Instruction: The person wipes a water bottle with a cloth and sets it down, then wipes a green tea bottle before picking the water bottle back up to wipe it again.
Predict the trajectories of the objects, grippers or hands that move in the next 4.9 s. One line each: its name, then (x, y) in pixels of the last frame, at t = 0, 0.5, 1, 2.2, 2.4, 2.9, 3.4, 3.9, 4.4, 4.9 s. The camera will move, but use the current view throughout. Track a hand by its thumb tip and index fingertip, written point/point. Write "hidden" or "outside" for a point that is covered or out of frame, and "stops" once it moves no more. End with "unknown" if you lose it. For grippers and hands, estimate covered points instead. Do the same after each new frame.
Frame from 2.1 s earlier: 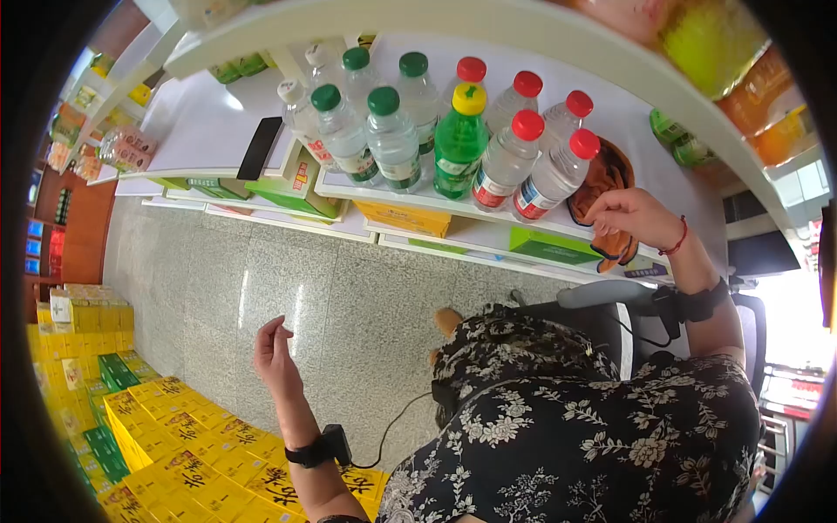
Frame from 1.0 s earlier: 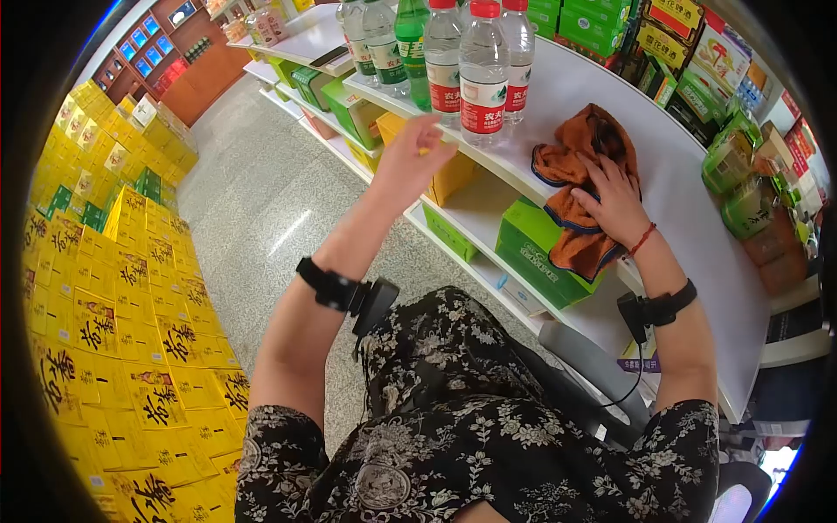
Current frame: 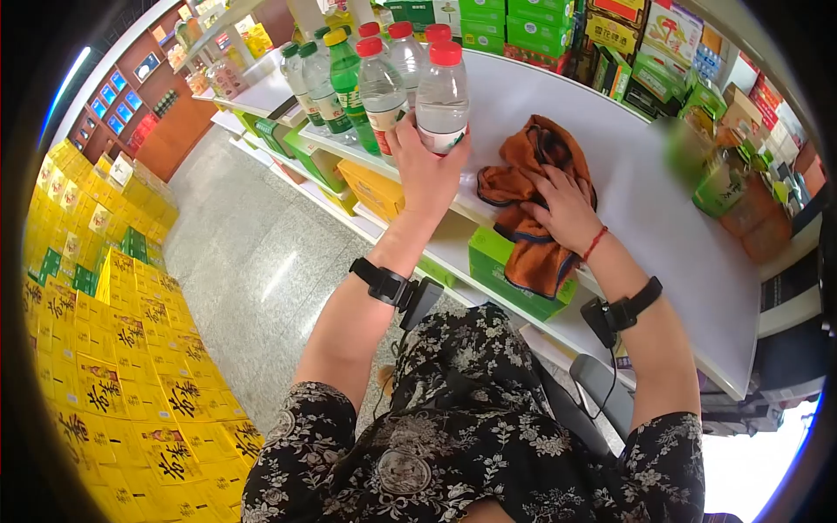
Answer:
orange cloth with dark blue trim: (536, 196) (573, 208) (522, 102) (532, 181) (530, 190) (532, 141) (540, 183) (535, 201) (553, 181) (537, 177)
clear water bottle with red cap: (442, 107) (509, 125) (500, 120) (516, 129) (514, 126) (512, 120) (516, 123) (522, 126) stops
left hand: (463, 141)/(418, 114) (530, 166)/(482, 129) (534, 172)/(508, 132) (518, 173)/(509, 134) (521, 179)/(505, 133) (538, 181)/(515, 142) (527, 174)/(503, 130) (525, 183)/(493, 130) (539, 186)/(496, 144) (521, 187)/(501, 146)
right hand: (529, 209)/(527, 172) (608, 175)/(605, 160) (514, 92)/(533, 83) (554, 133)/(538, 141) (550, 136)/(537, 140) (550, 71)/(539, 66) (552, 103)/(543, 115) (548, 130)/(539, 130) (568, 101)/(557, 102) (561, 121)/(545, 121)

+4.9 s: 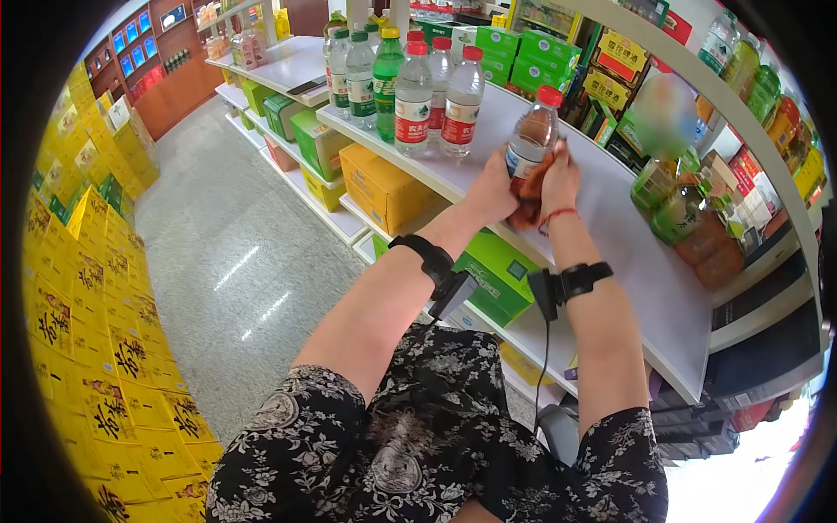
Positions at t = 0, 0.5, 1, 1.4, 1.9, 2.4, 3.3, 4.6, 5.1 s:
orange cloth with dark blue trim: (530, 190) (555, 145) (530, 208) (550, 143) (534, 209) (551, 160) (553, 156) (486, 213) (499, 119)
left hand: (520, 190)/(509, 154) (528, 196)/(513, 155) (514, 191)/(502, 159) (530, 202)/(509, 155) (515, 196)/(505, 152) (526, 192)/(513, 163) (529, 194)/(507, 162) (488, 198)/(482, 161) (498, 93)/(503, 77)
right hand: (561, 144)/(546, 144) (591, 97)/(576, 93) (542, 166)/(546, 160) (579, 95)/(578, 94) (552, 167)/(546, 164) (580, 107)/(575, 104) (573, 112)/(563, 111) (500, 179)/(486, 184) (526, 184)/(558, 163)

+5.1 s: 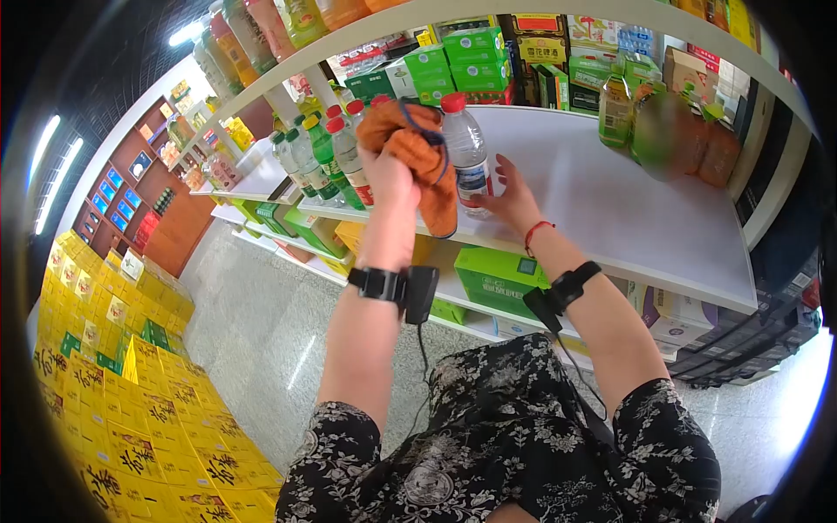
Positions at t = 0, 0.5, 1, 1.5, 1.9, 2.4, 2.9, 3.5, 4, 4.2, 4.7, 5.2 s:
orange cloth with dark blue trim: (416, 154) (463, 195) (463, 151) (455, 187) (456, 172) (442, 212) (442, 209) (453, 162) (447, 181) (440, 157) (453, 204) (442, 156)
clear water bottle with red cap: (466, 154) (465, 146) (465, 147) (465, 148) (469, 145) (464, 152) (466, 154) (473, 137) (464, 146) (466, 137) (463, 151) (468, 137)
left hand: (402, 134)/(399, 117) (452, 181)/(449, 165) (452, 133)/(444, 115) (446, 154)/(436, 136) (444, 144)/(445, 136) (446, 208)/(431, 198) (464, 208)/(455, 189) (456, 135)/(450, 127) (444, 160)/(439, 146) (440, 129)/(435, 115) (451, 181)/(454, 176) (440, 130)/(436, 113)
right hand: (480, 192)/(501, 156) (466, 205)/(482, 160) (471, 207)/(485, 158) (461, 208)/(479, 162) (465, 204)/(484, 158) (467, 204)/(485, 161) (469, 205)/(484, 160) (464, 209)/(487, 161) (461, 204)/(481, 158) (464, 215)/(482, 158) (489, 164)/(469, 168) (463, 214)/(482, 160)

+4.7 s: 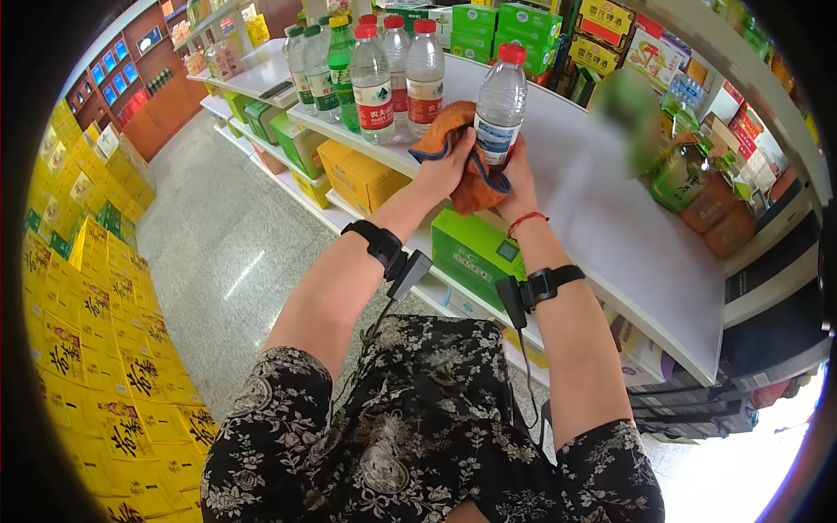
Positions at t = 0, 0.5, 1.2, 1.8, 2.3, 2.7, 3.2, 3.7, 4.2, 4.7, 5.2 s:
orange cloth with dark blue trim: (464, 160) (478, 103) (466, 150) (475, 97) (463, 141) (476, 95) (464, 158) stops
clear water bottle with red cap: (498, 109) (512, 96) (502, 108) (515, 98) (501, 106) (513, 100) (502, 114) (635, 173) (753, 317) (754, 302) (753, 305)
left hand: (474, 134)/(477, 131) (490, 73)/(490, 56) (476, 113)/(473, 107) (507, 87)/(508, 65) (480, 119)/(477, 110) (510, 77)/(509, 65) (464, 140)/(482, 130) (489, 146)/(469, 127) stops
right hand: (520, 134)/(494, 129) (470, 174)/(513, 126) (502, 142)/(501, 126) (469, 174)/(513, 129) (496, 148)/(501, 131) (474, 172)/(515, 127) (492, 164)/(523, 130) (600, 224)/(642, 200) (711, 319)/(733, 322) (716, 315)/(740, 319) (724, 316)/(749, 317)

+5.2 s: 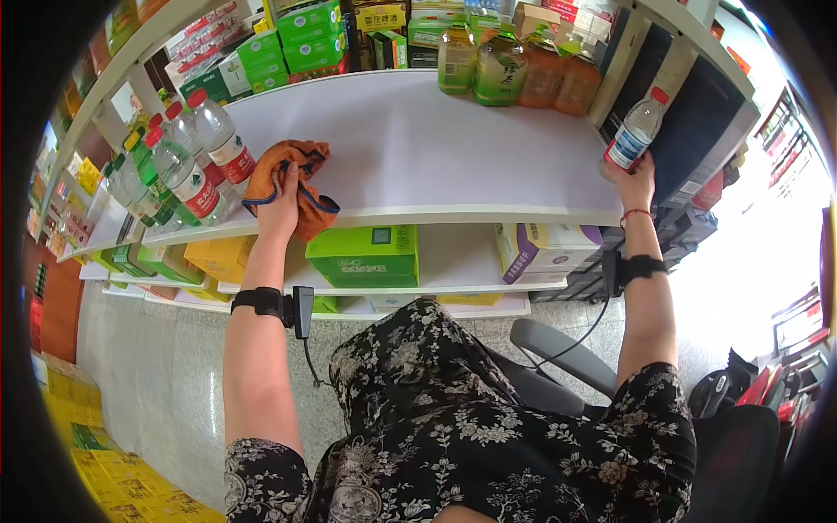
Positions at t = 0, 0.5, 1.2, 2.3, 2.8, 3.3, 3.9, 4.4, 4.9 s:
orange cloth with dark blue trim: (292, 186) (291, 184) (290, 183) (287, 188) (288, 188) (289, 187) (361, 126) (376, 162) (379, 103)
green tea bottle with green cap: (500, 68) (500, 68) (497, 69) (421, 130) (426, 127) (418, 127) (421, 119) (414, 113) (422, 116)
left hand: (296, 169)/(282, 162) (297, 167)/(288, 169) (296, 167)/(291, 169) (296, 168)/(291, 167) (295, 168)/(291, 166) (297, 166)/(286, 162) (367, 109)/(367, 82) (376, 139)/(371, 120) (386, 62)/(388, 59)
right hand: (611, 160)/(637, 146) (513, 67)/(527, 58) (494, 31)/(505, 31) (417, 73)/(402, 70) (427, 164)/(453, 111) (426, 170)/(440, 125) (419, 167)/(445, 121) stops

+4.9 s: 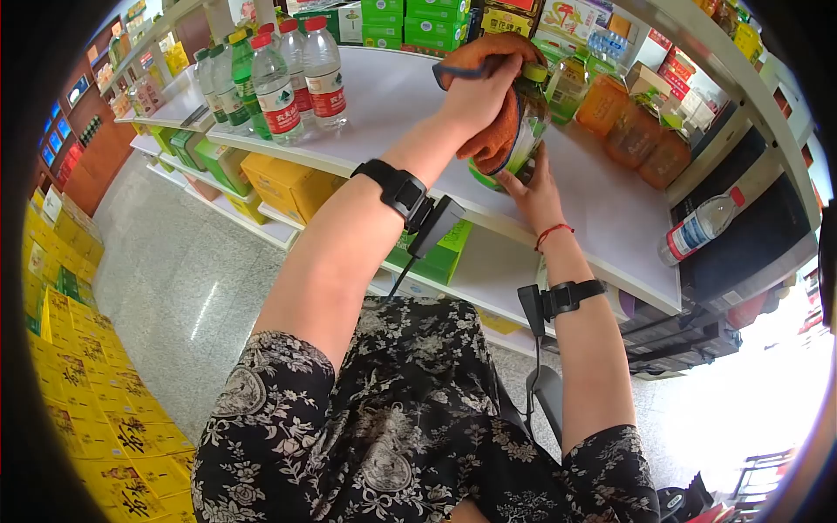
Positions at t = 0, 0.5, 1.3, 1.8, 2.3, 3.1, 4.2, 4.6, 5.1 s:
orange cloth with dark blue trim: (490, 98) (464, 157) (461, 158) (481, 98) (461, 150) (458, 156) (464, 148) (473, 106) (464, 142)
left hand: (512, 62)/(512, 62) (470, 127)/(474, 106) (466, 140)/(469, 112) (513, 91)/(516, 68) (471, 116)/(472, 97) (468, 135)/(471, 108) (475, 114)/(473, 99) (502, 101)/(508, 76) (468, 94)/(474, 103)
right hand: (498, 174)/(541, 140) (499, 176)/(539, 139) (500, 178)/(540, 138) (496, 180)/(541, 142) (500, 180)/(527, 152) (498, 177)/(525, 151) (504, 179)/(536, 143) stops

